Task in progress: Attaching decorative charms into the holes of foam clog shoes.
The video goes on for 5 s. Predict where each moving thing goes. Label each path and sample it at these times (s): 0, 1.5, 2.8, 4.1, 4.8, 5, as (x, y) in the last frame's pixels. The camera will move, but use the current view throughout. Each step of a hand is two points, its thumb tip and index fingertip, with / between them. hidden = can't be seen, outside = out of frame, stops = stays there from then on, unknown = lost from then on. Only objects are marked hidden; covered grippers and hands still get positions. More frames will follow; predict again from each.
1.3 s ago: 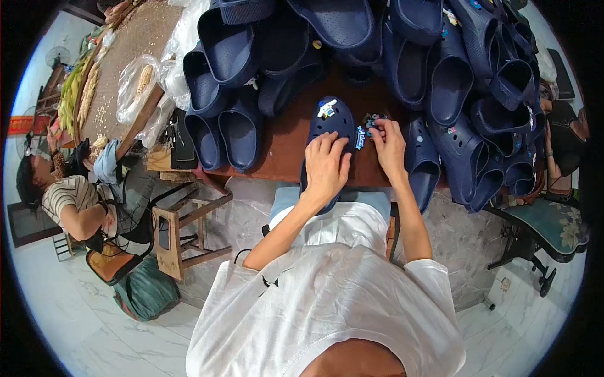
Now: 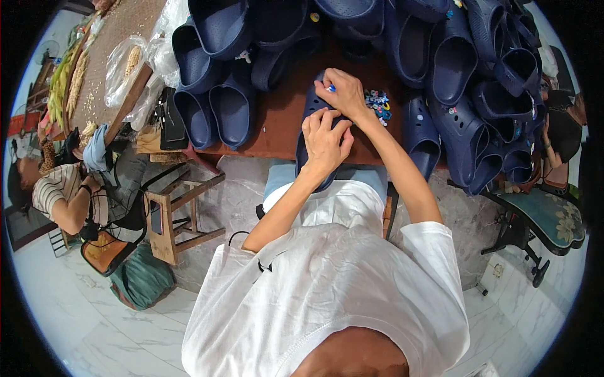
navy foam clog: (319, 127) (297, 120) stops
navy foam clog: (421, 135) (401, 139) (340, 138) (346, 153) stops
blue lettering charm: hidden (421, 129) (361, 124) (367, 130) stops
small round blue charm: hidden (401, 113) (326, 114) (338, 127) stops
yellow heart charm: hidden (415, 101) (346, 91) (354, 109) stops
left hand: (346, 131)/(349, 123) (362, 160)/(370, 141) (321, 154)/(316, 121) (327, 166)/(322, 136) (338, 155)/(347, 144) (340, 153)/(348, 142)
right hand: (317, 86)/(328, 84) (377, 145)/(387, 142) (371, 124)/(372, 108) (366, 141)/(370, 129) (357, 150)/(368, 159) (361, 148)/(371, 152)

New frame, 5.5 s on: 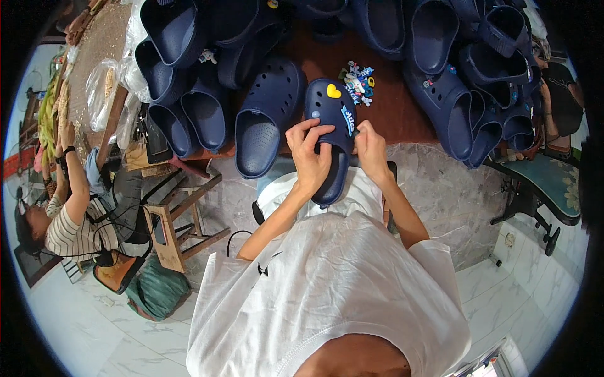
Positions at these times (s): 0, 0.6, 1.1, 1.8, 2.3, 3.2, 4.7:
right hand: (357, 132)/(359, 131) (363, 97)/(368, 100) (346, 117)/(358, 118) (345, 125)/(361, 124) (341, 121)/(356, 129) (340, 121)/(353, 119) (386, 83)/(385, 77)

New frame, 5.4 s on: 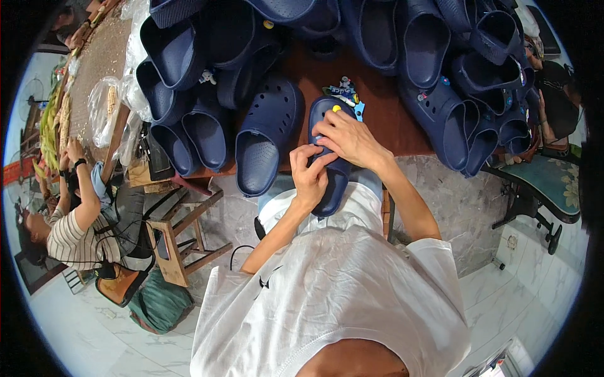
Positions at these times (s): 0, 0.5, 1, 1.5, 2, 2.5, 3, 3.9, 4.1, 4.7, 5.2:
navy foam clog: (331, 157) (332, 158) (332, 158) (326, 158) (322, 157) (319, 169) (319, 169) (323, 160) stops
yellow heart charm: (336, 108) (336, 108) (336, 108) hidden hidden hidden hidden (343, 131) (342, 130) (351, 135) (355, 138)
left hand: (318, 167)/(333, 155) (319, 167)/(332, 155) (316, 165)/(332, 153) (311, 169)/(325, 159) (313, 148)/(324, 141) (318, 164)/(320, 155) (318, 162)/(320, 155) (319, 153)/(329, 144) (317, 152)/(330, 142) (311, 156)/(331, 142) (311, 156)/(328, 144)
right hand: (321, 141)/(320, 133) (316, 139)/(322, 130) (319, 137)/(322, 129) (322, 142)/(319, 132) (321, 139)/(320, 130) (319, 155)/(318, 146) (315, 149)/(315, 144) (345, 121)/(347, 109) (339, 137)/(343, 120) (341, 125)/(352, 127) (342, 128)/(354, 133)

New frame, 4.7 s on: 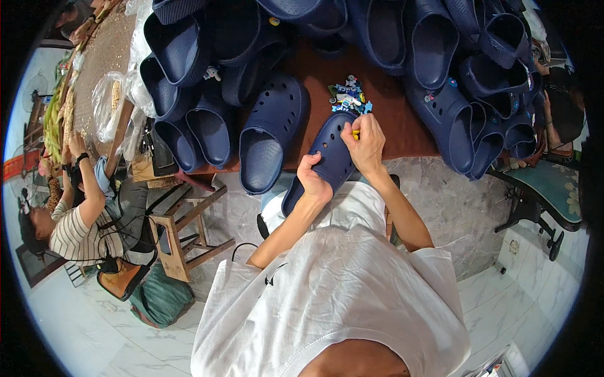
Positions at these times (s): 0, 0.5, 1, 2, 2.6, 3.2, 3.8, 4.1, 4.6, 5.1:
navy foam clog: (271, 132) (271, 132) (271, 132) (271, 132) (271, 132) (271, 132) (271, 132) (271, 132) (273, 127) (307, 135)
navy foam clog: (326, 161) (326, 160) (327, 158) (328, 161) (327, 157) (385, 145) (388, 127) (386, 126) (389, 124) (384, 124)
yellow heart charm: (356, 135) (360, 138) (352, 127) (352, 106) hidden hidden hidden hidden hidden hidden
left hand: (316, 155)/(336, 141) (315, 155)/(333, 144) (319, 159)/(336, 137) (307, 166)/(320, 152) (304, 166)/(318, 149) (373, 131)/(390, 130) (375, 157)/(372, 135) (334, 155)/(328, 130) (282, 150)/(264, 136) (316, 154)/(306, 137)
right hand: (346, 124)/(357, 127) (348, 128)/(360, 133) (345, 132)/(357, 118) (366, 99)/(366, 88) (368, 109)/(366, 100) (383, 174)/(409, 150) (411, 136)/(415, 122) (406, 139)/(419, 125) (397, 165)/(419, 150) (403, 161)/(413, 147)

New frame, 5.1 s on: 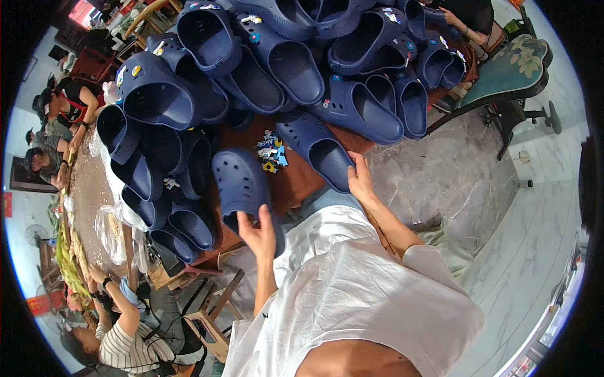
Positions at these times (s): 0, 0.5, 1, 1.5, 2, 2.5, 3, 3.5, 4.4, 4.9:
navy foam clog: (245, 196) (311, 163) (325, 147) (330, 147) (325, 137) stops
navy foam clog: (316, 151) (321, 158) (326, 167) stops
navy foam clog: (344, 14) (344, 14) (344, 14) (344, 14) (344, 14) (344, 14) (344, 14) (344, 14) (346, 9) (356, 1)
left hand: (263, 206)/(250, 197) (336, 170)/(324, 161) (355, 190)/(349, 160) (321, 175)/(293, 157) (319, 171)/(297, 156) (321, 159)/(280, 147) (323, 160)/(283, 148) (326, 161)/(284, 147) (300, 204)/(285, 186) (291, 205)/(279, 189)
right hand: (349, 168)/(350, 152) (347, 172)/(350, 151) (355, 143)/(347, 135) (355, 142)/(348, 138) (355, 127)/(361, 118) (361, 129)/(360, 114) (365, 139)/(366, 116) (367, 138)/(366, 121) (338, 24)/(361, 27) (360, 26)/(366, 15)

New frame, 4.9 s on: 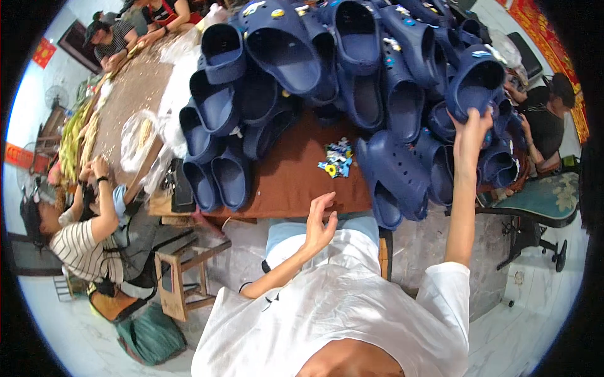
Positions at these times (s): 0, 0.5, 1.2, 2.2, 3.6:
navy foam clog: (475, 83) (305, 199) (299, 197) stops
white cartoon charm: (481, 54) (288, 160) (298, 162) (299, 162) hidden
left hand: (332, 213)/(332, 194) (271, 199)/(268, 185) (296, 184)/(292, 172) (286, 178)/(278, 173) (284, 182)/(281, 178)
right hand: (469, 106)/(475, 98) (335, 235)/(335, 210) (306, 184)/(320, 188) (330, 157)/(335, 158) (296, 158)/(299, 154)

